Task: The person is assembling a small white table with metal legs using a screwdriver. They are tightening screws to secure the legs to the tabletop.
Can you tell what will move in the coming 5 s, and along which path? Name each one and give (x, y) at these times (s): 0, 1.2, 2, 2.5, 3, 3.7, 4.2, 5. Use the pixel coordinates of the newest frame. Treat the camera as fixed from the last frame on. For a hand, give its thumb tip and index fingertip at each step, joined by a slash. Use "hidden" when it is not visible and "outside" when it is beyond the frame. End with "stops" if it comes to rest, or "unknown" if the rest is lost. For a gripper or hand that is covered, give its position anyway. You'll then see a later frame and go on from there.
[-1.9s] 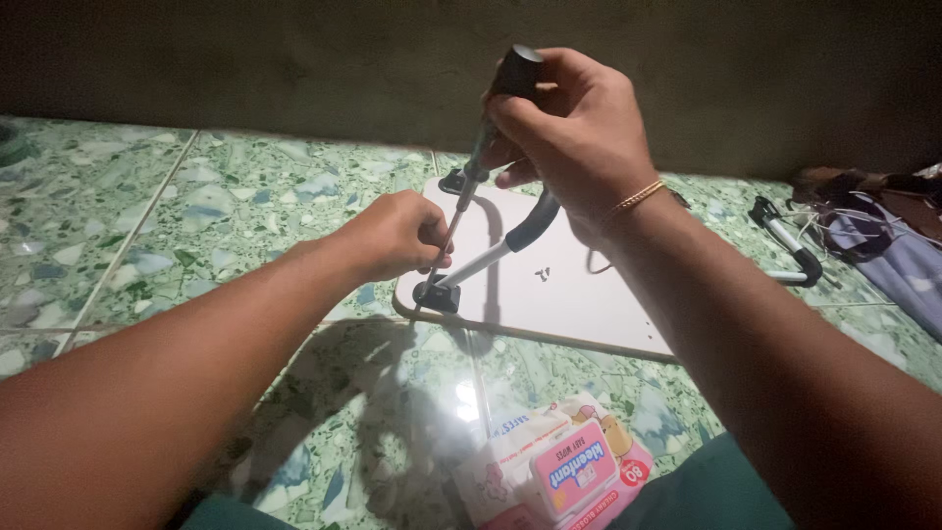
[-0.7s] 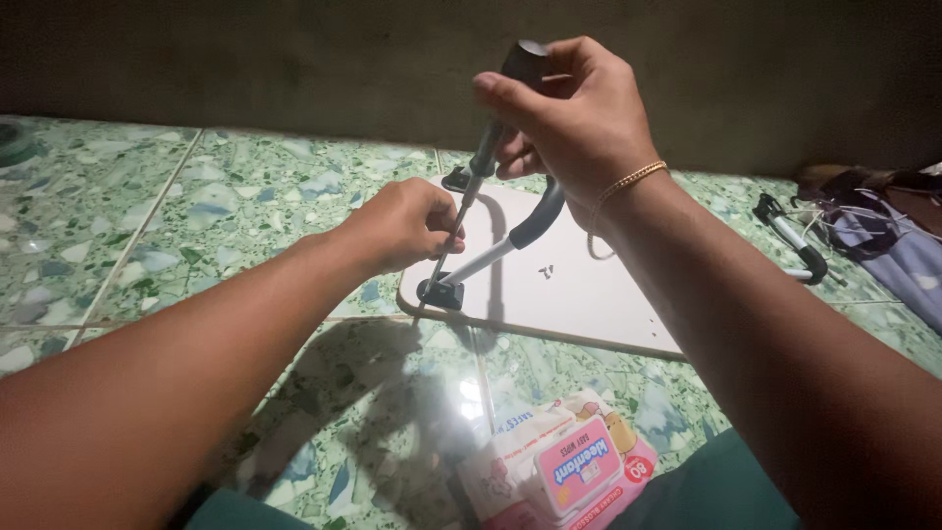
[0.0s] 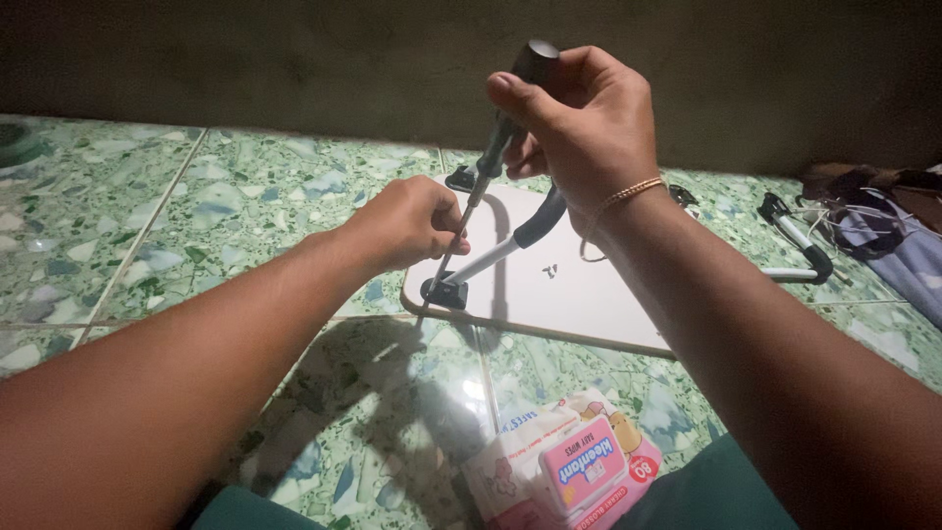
left hand: (466, 251)/(452, 241) (460, 245)/(459, 237) (458, 237)/(467, 241) (461, 233)/(466, 239) (472, 233)/(473, 241) (460, 226)/(466, 238) (457, 231)/(468, 240) (389, 305)/(419, 316)
right hand: (498, 79)/(521, 79) (491, 119)/(511, 97) (486, 111)/(493, 68) (495, 110)/(506, 69) (494, 106)/(508, 73) (504, 113)/(504, 93) (499, 90)/(502, 58) (492, 128)/(480, 84)

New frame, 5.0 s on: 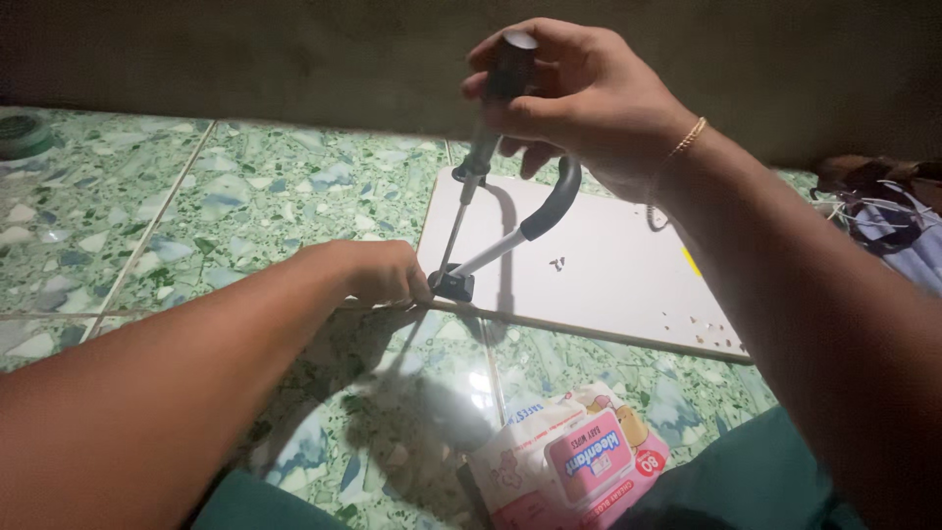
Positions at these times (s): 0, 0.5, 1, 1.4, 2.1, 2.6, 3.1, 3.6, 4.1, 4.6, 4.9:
black-handled screwdriver: (480, 155) (483, 148) (495, 146) (501, 152) (487, 154) (487, 161) (490, 150) (486, 154) (488, 151) (490, 155) (481, 155)
left hand: (395, 298)/(425, 309) (395, 299)/(426, 311) (395, 298)/(428, 307) (395, 301)/(424, 304) (396, 299)/(427, 309) (396, 303)/(422, 313) (403, 300)/(428, 315) (403, 296)/(428, 311) (417, 298)/(418, 311) (404, 298)/(425, 310) (411, 301)/(420, 312)
right hand: (497, 117)/(485, 73) (491, 91)/(514, 78) (493, 75)/(530, 71) (513, 94)/(536, 85) (480, 97)/(484, 96) (499, 122)/(486, 69) (508, 103)/(502, 92) (492, 108)/(484, 105) (491, 97)/(506, 96) (477, 124)/(491, 113) (477, 120)/(506, 83)

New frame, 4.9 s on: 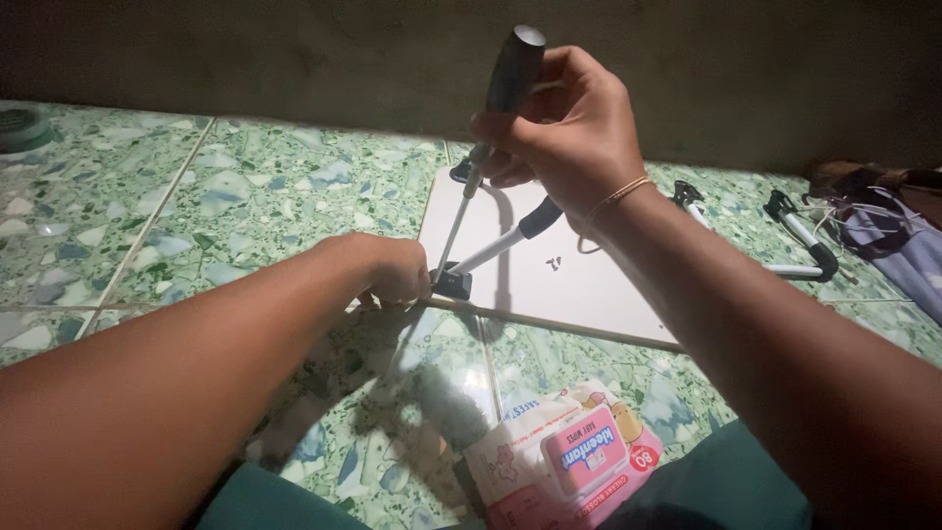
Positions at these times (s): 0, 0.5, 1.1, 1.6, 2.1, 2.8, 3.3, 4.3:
black-handled screwdriver: (481, 150) (486, 149) (493, 151) (493, 150) (489, 151) (489, 154) (499, 154) (503, 152)
left hand: (409, 296)/(418, 307) (407, 295)/(423, 307) (418, 293)/(411, 307) (403, 292)/(426, 307) (405, 295)/(422, 308) (426, 297)/(419, 304) (436, 267)/(439, 247) (482, 205)/(490, 202)
right hand: (478, 116)/(507, 80) (478, 117)/(498, 107) (486, 116)/(508, 105) (488, 127)/(502, 117) (472, 132)/(491, 125) (480, 132)/(497, 123) (492, 131)/(507, 124) (498, 122)/(511, 123)

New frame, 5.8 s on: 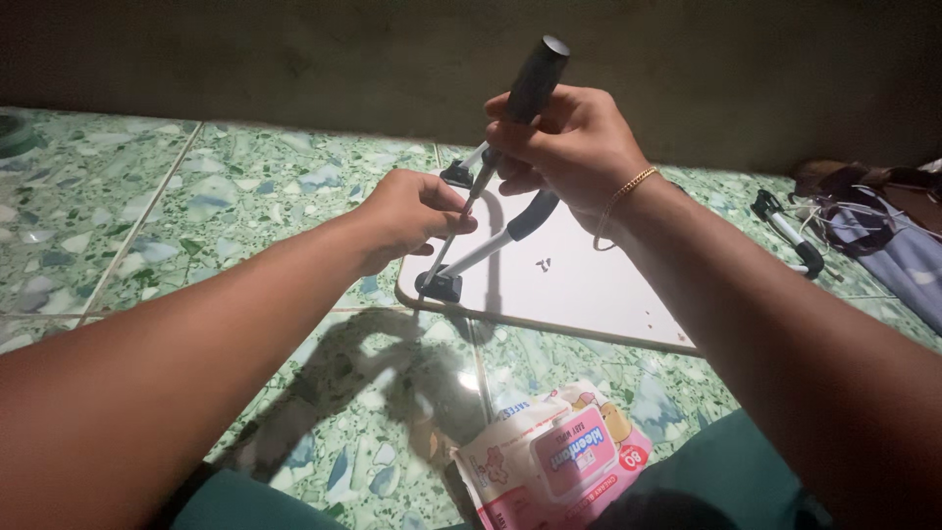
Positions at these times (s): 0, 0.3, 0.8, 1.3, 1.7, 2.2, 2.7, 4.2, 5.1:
left hand: (473, 226)/(463, 217) (475, 223)/(463, 217) (476, 223)/(468, 214) (477, 226)/(467, 218) (472, 230)/(465, 220) (469, 232)/(462, 223) (468, 229)/(455, 221) (470, 239)/(460, 235) (469, 259)/(456, 248)
right hand: (491, 126)/(491, 116) (493, 122)/(513, 119) (484, 123)/(494, 117) (489, 127)/(490, 120) (496, 121)/(502, 113) (491, 119)/(512, 118) (490, 117)/(506, 101) (484, 128)/(494, 141) (476, 131)/(489, 120)

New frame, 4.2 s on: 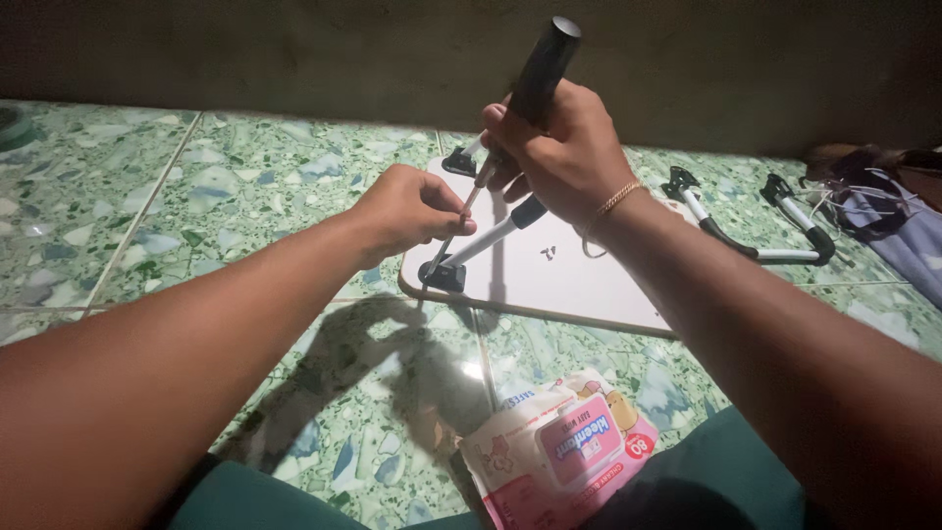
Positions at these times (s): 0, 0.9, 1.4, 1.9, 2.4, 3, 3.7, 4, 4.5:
left hand: (472, 228)/(462, 223) (471, 247)/(457, 237) (467, 257)/(455, 251) (471, 253)/(463, 247) (473, 252)/(459, 244) (476, 254)/(466, 248) (475, 257)/(465, 251) (472, 257)/(466, 252) (466, 259)/(463, 255)
right hand: (485, 112)/(495, 126) (476, 115)/(490, 104) (488, 107)/(488, 101) (487, 101)/(491, 99) (483, 108)/(485, 98) (491, 99)/(496, 89) (487, 96)/(511, 77) (495, 97)/(488, 74) (503, 82)/(498, 74)

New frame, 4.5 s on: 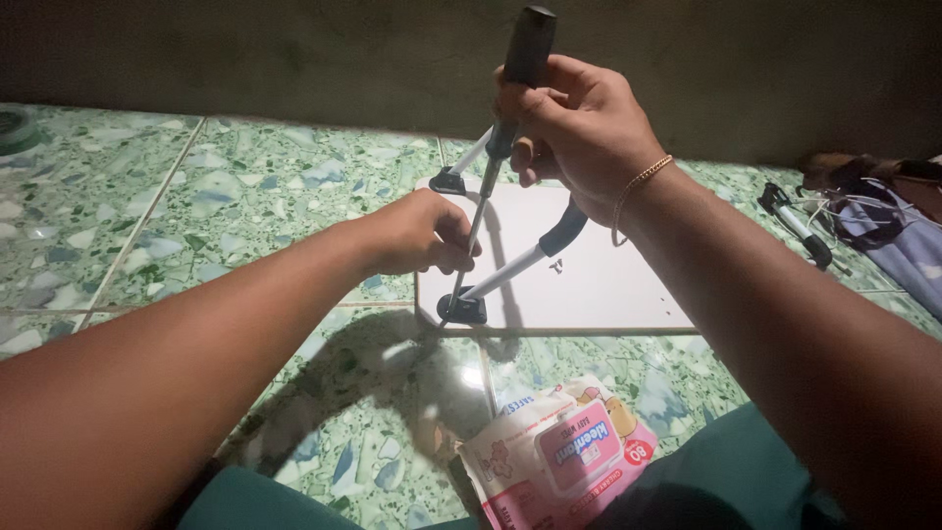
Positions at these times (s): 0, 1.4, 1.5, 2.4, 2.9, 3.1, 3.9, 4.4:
left hand: (466, 266)/(463, 262) (478, 254)/(474, 248) (477, 252)/(467, 248) (479, 251)/(466, 247) (474, 252)/(474, 247) (481, 255)/(473, 246) (482, 254)/(469, 240) (475, 254)/(466, 242)
right hand: (505, 94)/(500, 86) (499, 99)/(513, 93) (493, 104)/(505, 97) (492, 116)/(507, 83) (497, 121)/(498, 88) (498, 120)/(509, 95) (490, 135)/(484, 105) (487, 122)/(500, 104)

